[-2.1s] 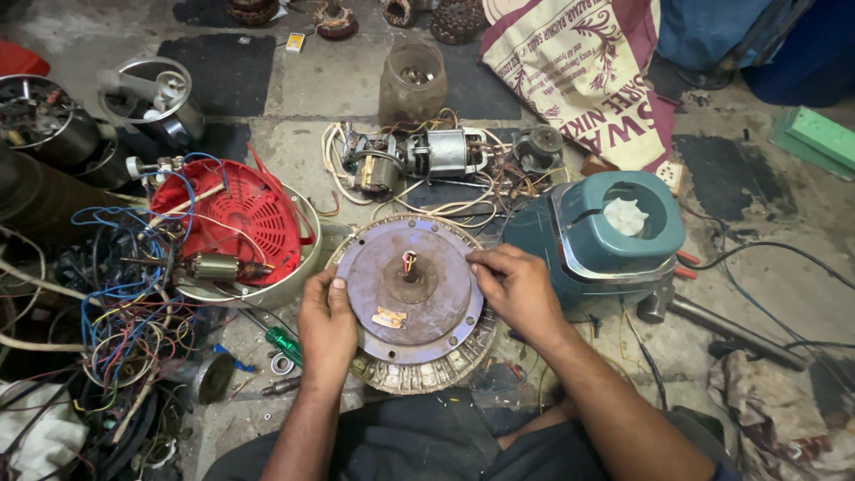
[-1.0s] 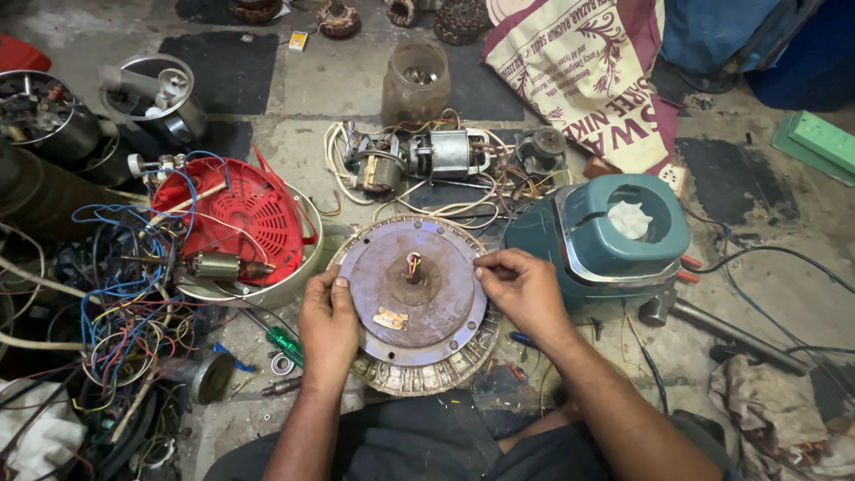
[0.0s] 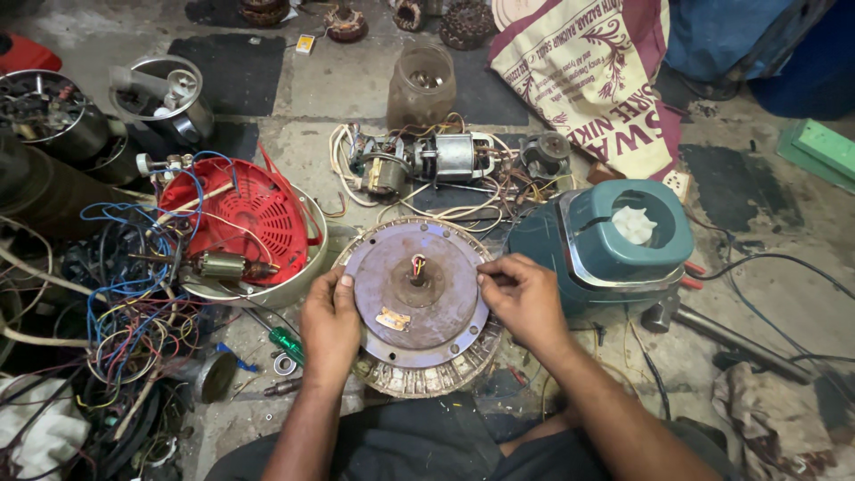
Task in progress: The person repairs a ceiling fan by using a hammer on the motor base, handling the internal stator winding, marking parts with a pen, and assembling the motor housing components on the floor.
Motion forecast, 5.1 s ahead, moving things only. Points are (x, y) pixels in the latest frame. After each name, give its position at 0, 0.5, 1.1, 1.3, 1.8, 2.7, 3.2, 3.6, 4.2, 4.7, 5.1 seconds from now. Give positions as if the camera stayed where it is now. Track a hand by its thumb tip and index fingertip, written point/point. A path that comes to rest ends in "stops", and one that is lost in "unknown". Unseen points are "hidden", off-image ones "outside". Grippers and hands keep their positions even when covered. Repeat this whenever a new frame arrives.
small metal screw: hidden hidden hidden hidden hidden hidden hidden hidden hidden (368, 407) (465, 335)
left hand: (346, 278)/(343, 271) (345, 277)/(345, 271) (347, 283)/(344, 278) (346, 284)/(343, 278) (348, 285)/(342, 279) (341, 277)/(340, 273) (250, 376)/(253, 360) (261, 369)/(265, 359) (272, 383)/(256, 373) (361, 435)/(363, 416) (364, 339)/(316, 313)
right hand: (482, 279)/(481, 270) (482, 281)/(481, 274) (479, 273)/(480, 265) (481, 275)/(482, 267) (481, 274)/(484, 269) (487, 273)/(489, 268) (483, 271)/(484, 265) (486, 272)/(487, 265) (483, 293)/(487, 283) (388, 416)/(374, 390) (466, 340)/(475, 327)

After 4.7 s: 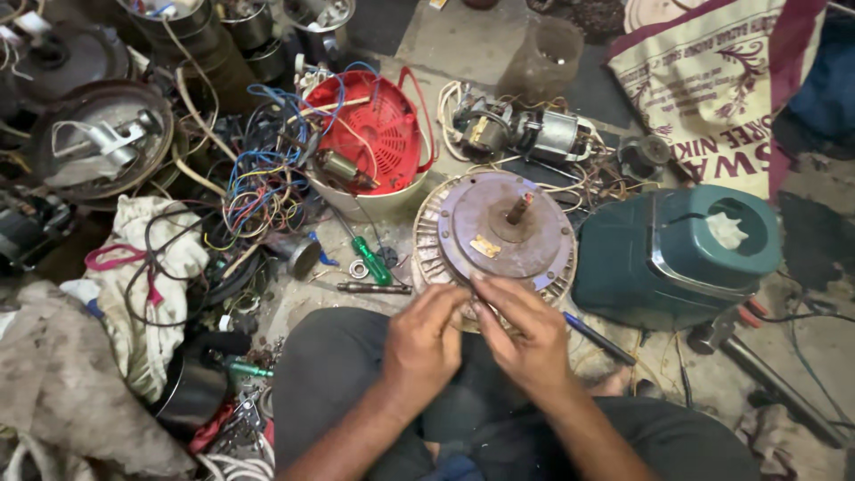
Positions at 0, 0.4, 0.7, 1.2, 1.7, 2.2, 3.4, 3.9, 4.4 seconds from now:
small metal screw: (470, 290) (542, 279) (590, 238) (564, 225) stops
left hand: (459, 310)/(466, 295) (458, 255)/(424, 223) (446, 218)/(441, 199) (509, 220)/(507, 187) (521, 204)/(533, 186) (517, 208)/(526, 193) (437, 172)/(454, 182) stops
right hand: (481, 305)/(480, 277) (542, 283)/(553, 274) (597, 241)/(597, 229) (572, 227)/(569, 221) (572, 226)/(570, 220) (569, 225)/(567, 218) (562, 231)/(563, 220) stops

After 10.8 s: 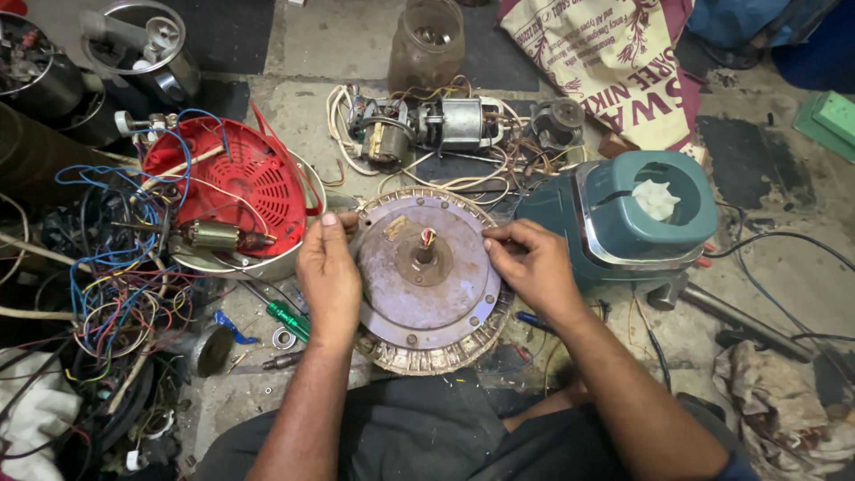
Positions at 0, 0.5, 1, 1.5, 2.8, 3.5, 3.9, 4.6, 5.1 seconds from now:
left hand: (328, 217)/(355, 221) (329, 217)/(354, 220) (328, 217)/(353, 221) (329, 217)/(354, 221) (353, 223)/(357, 212) (353, 234)/(357, 215) (353, 231)/(364, 214) (345, 226)/(354, 214) (233, 322)/(238, 308)

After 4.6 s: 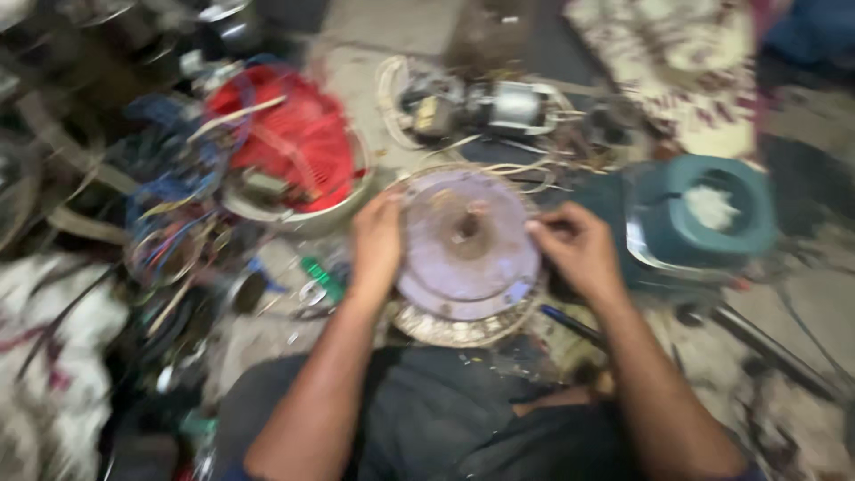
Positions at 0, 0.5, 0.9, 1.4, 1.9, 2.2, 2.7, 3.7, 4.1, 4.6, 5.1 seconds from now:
small metal screw: hidden hidden hidden hidden (274, 301) (361, 299) (530, 295) (542, 215) (534, 223) (527, 229) hidden
left hand: (393, 194)/(402, 185) (275, 272)/(280, 260) (297, 283)/(297, 261) (308, 281)/(304, 280) (284, 311)/(275, 301) (327, 387)/(322, 369) (431, 302)/(381, 278) (477, 220)/(483, 194) (459, 204)/(447, 204) (477, 243)/(469, 216) (526, 250)/(525, 242)
right hand: (534, 227)/(536, 221) (538, 229)/(542, 220) (544, 227)/(546, 220) (542, 226)/(545, 222) (556, 221)/(559, 210) (439, 366)/(429, 333) (537, 308)/(552, 300) (545, 219)/(546, 208) (539, 227)/(540, 215) (560, 231)/(558, 218) (614, 210)/(616, 205)

